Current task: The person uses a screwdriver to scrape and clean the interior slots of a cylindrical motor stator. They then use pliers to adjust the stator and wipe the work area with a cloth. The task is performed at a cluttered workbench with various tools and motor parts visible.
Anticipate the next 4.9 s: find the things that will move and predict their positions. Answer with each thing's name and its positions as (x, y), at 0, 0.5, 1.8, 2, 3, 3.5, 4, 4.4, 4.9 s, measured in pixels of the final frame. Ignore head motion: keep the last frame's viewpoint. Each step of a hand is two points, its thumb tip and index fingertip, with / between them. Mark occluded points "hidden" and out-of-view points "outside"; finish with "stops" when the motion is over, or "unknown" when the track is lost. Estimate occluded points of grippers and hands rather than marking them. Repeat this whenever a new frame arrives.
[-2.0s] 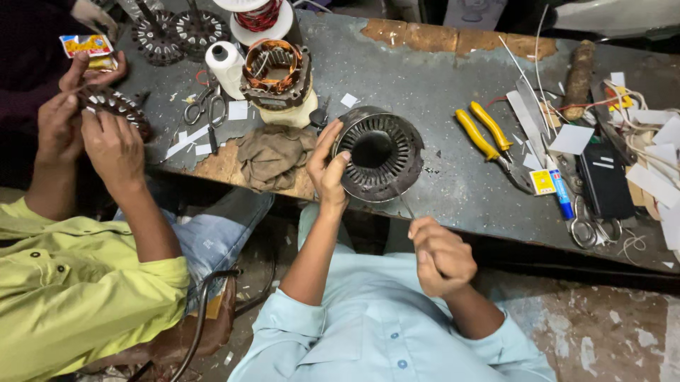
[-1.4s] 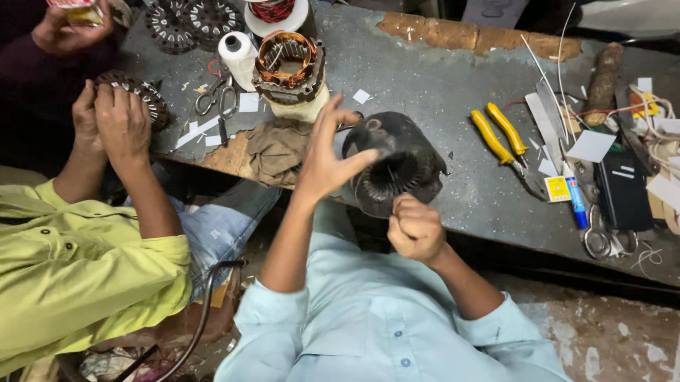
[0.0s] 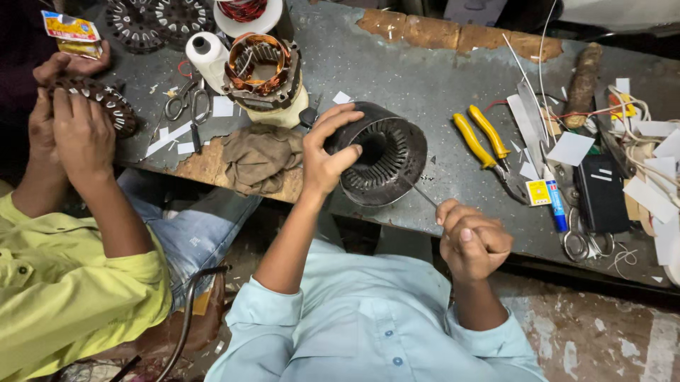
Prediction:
black cylindrical motor stator: (378, 155) (382, 157) (393, 160) (393, 161) (393, 158) (396, 159) (399, 158) (408, 161) (419, 170)
thin green-handled screwdriver: (436, 206) (420, 196) (412, 190) (412, 188) (433, 198) (415, 198) (415, 198) (415, 212) (414, 227)
left hand: (355, 153)/(357, 117) (360, 158)/(361, 120) (384, 168)/(385, 134) (384, 167)/(387, 133) (385, 168)/(387, 131) (397, 177)/(396, 140) (394, 177)/(397, 141) (412, 199)/(419, 164) (418, 199)/(420, 162)
right hand: (465, 231)/(469, 249) (446, 216)/(454, 238) (420, 205)/(434, 230) (417, 210)/(436, 230) (462, 224)/(468, 240) (423, 249)/(442, 244) (426, 233)/(448, 236) (454, 225)/(461, 238) (421, 252)/(437, 261)

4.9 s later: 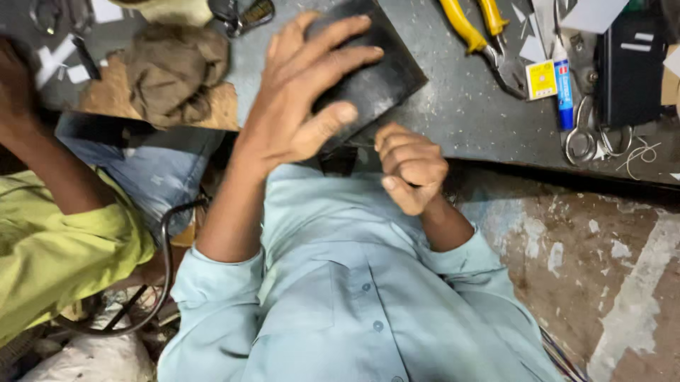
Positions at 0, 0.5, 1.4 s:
black cylindrical motor stator: (363, 69) (371, 79) (376, 75)
left hand: (361, 114)/(368, 56) (350, 87)/(364, 55) (356, 79)/(373, 53)
right hand: (382, 177)/(404, 185) (424, 128)/(434, 152) (391, 165)/(414, 175)

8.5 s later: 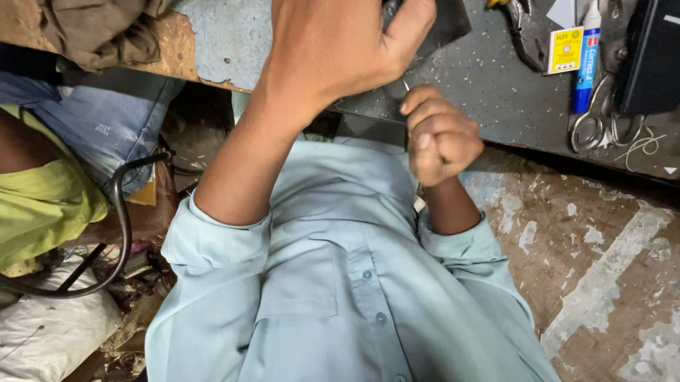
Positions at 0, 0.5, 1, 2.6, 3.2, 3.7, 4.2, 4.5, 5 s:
black cylindrical motor stator: hidden hidden (352, 14) outside (302, 29) (284, 16) (284, 6) (275, 2) outside
thin green-handled screwdriver: (408, 92) (436, 125) (436, 130) hidden (365, 128) (348, 142) (372, 122) (374, 121) (361, 105)
right hand: (416, 128)/(433, 151) (438, 160)/(450, 186) (454, 175)/(467, 193) (428, 48)/(439, 86) (394, 199)/(427, 196) (364, 212)/(404, 205) (395, 200)/(425, 196) (406, 183)/(431, 185) (366, 133)/(387, 145)

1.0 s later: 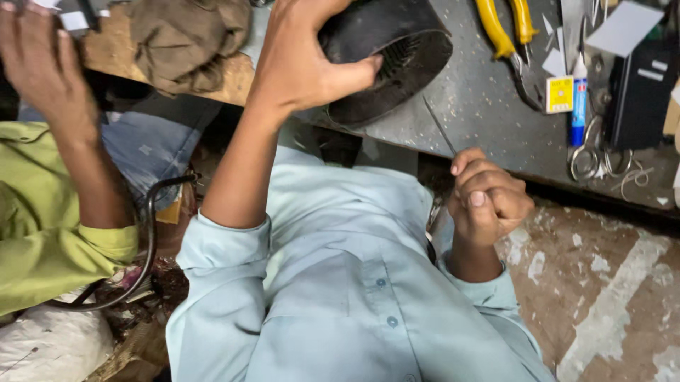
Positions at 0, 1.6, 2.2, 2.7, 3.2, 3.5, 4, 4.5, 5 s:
black cylindrical motor stator: (387, 58) (401, 29) (346, 68) (333, 58) (335, 50) (328, 47) (328, 44) (329, 34) (332, 35)
thin green-handled screwdriver: (454, 154) hidden (396, 146) (381, 158) (402, 142) (404, 141) (393, 128) (398, 127) (375, 107)
left hand: (369, 64)/(362, 0) (407, 27)/outside (335, 134)/(325, 75) (313, 116)/(294, 55) (318, 108)/(297, 40) (306, 97)/(288, 30) (304, 92)/(287, 23) (306, 76)/(291, 4) (306, 71)/outside
right hand: (471, 191)/(481, 210) (452, 83)/(459, 115) (423, 204)/(448, 207) (395, 216)/(428, 214) (424, 204)/(446, 207) (433, 191)/(452, 197) (398, 150)/(413, 163) (416, 163)/(428, 173) (384, 148)/(403, 159)

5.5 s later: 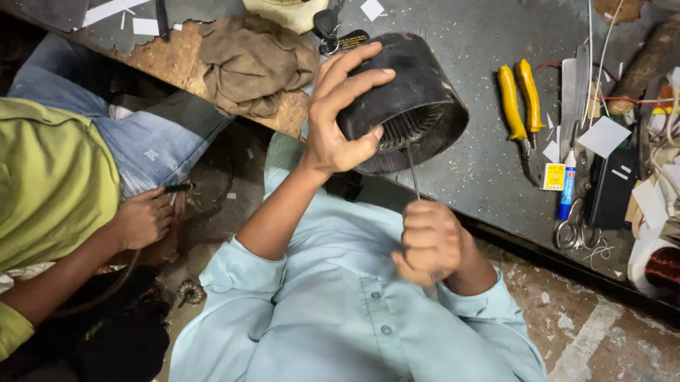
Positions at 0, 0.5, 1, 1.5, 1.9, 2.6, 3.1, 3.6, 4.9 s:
black cylindrical motor stator: (402, 103) (402, 97) (394, 91) (396, 96) (391, 94) (391, 96) (390, 96) (391, 95) (390, 109)
thin green-handled screwdriver: (418, 197) (435, 178) (408, 188) (406, 162) (425, 206) (413, 201) (404, 198) (394, 187) hidden
left hand: (374, 134)/(383, 75) (374, 121)/(385, 61) (360, 102)/(369, 44) (366, 102)/(373, 46) (358, 100)/(367, 43) (356, 110)/(365, 51) (354, 105)/(364, 47) (355, 106)/(363, 49) (374, 134)/(364, 55)
right hand: (396, 248)/(432, 256) (458, 222)/(458, 228) (396, 247)/(426, 244) (391, 204)/(434, 209) (422, 278)/(452, 261) (380, 189)/(415, 198) (398, 265)/(429, 256) (381, 255)/(416, 247) (376, 196)/(400, 212)

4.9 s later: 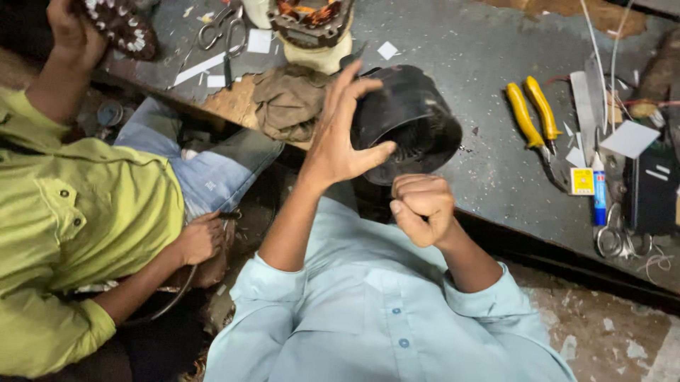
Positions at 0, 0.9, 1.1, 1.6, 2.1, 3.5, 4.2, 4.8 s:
black cylindrical motor stator: (405, 123) (433, 115) (431, 113) (430, 110) (423, 109) (429, 122) (435, 148) (414, 133)
thin green-handled screwdriver: hidden (450, 189) (448, 187) (441, 181) hidden hidden (444, 195) (441, 212)
left hand: (393, 147)/(379, 81) (406, 126)/(408, 80) (403, 122)/(405, 75) (398, 118)/(401, 71) (390, 115)/(391, 70) (398, 140)/(405, 93) (421, 183)/(419, 146) (389, 161)/(378, 125)
right hand: (397, 199)/(421, 214) (447, 241)/(468, 244) (440, 242)/(466, 245) (429, 232)/(456, 236) (417, 229)/(450, 234) (414, 191)/(438, 208) (456, 223)/(460, 240) (442, 252)/(454, 261)

